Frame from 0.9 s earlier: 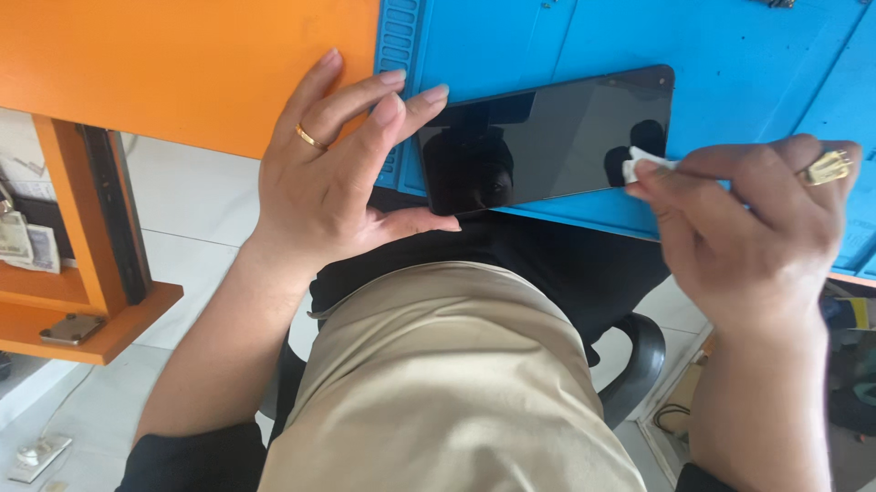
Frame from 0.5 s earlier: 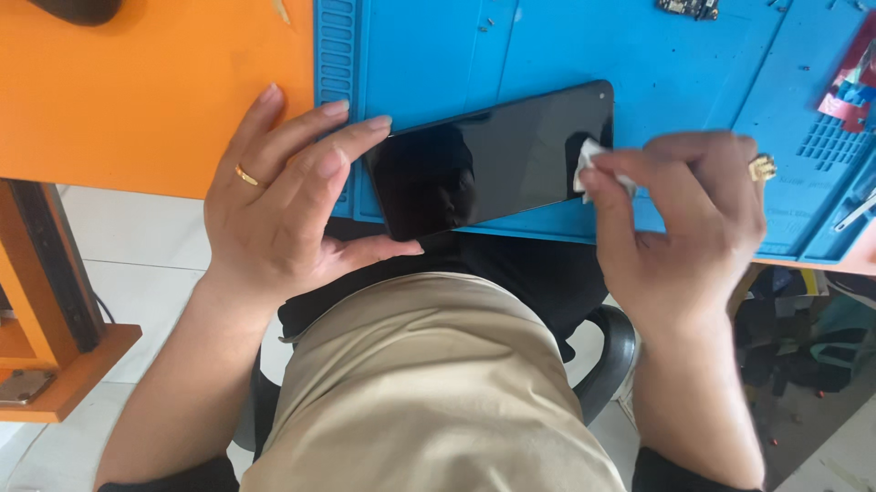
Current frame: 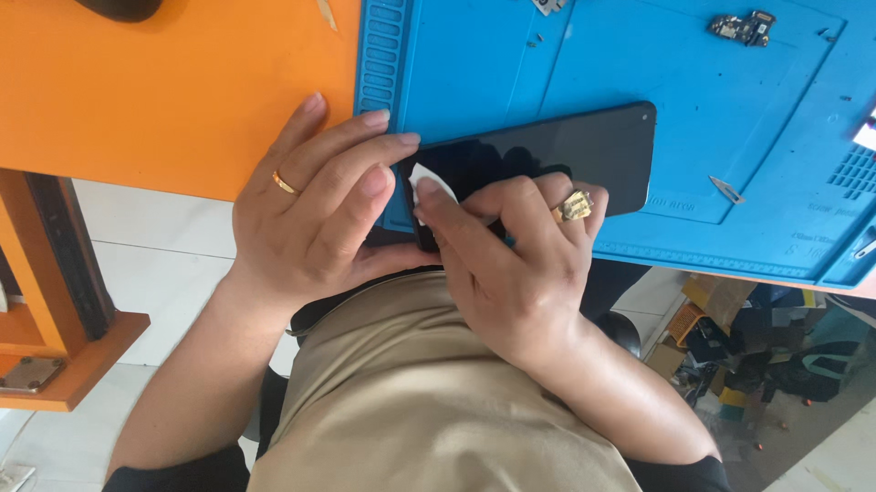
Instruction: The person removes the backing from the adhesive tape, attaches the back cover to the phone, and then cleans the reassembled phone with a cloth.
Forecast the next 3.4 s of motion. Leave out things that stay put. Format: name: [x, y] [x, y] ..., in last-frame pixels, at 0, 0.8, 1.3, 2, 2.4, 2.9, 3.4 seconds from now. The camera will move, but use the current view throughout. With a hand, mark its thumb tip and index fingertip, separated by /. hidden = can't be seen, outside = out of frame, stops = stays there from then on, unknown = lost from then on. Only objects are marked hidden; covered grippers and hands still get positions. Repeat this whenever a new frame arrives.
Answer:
black smartphone: [527, 171] [528, 205] [525, 197] [538, 192] [538, 184] [528, 175] [558, 171]
white cleaning cloth: [430, 184] [658, 169] [811, 344] [843, 237] [832, 205] [830, 202] [779, 210]
left hand: [447, 268]/[386, 184] [465, 271]/[403, 168] [463, 261]/[421, 159] [453, 271]/[422, 145] [461, 277]/[429, 141] [495, 246]/[452, 138] [590, 230]/[579, 122]
right hand: [430, 189]/[425, 193] [659, 179]/[658, 182] [867, 378]/[840, 367] [875, 220]/outside outside [791, 214]/[783, 207] [874, 188]/[828, 171]

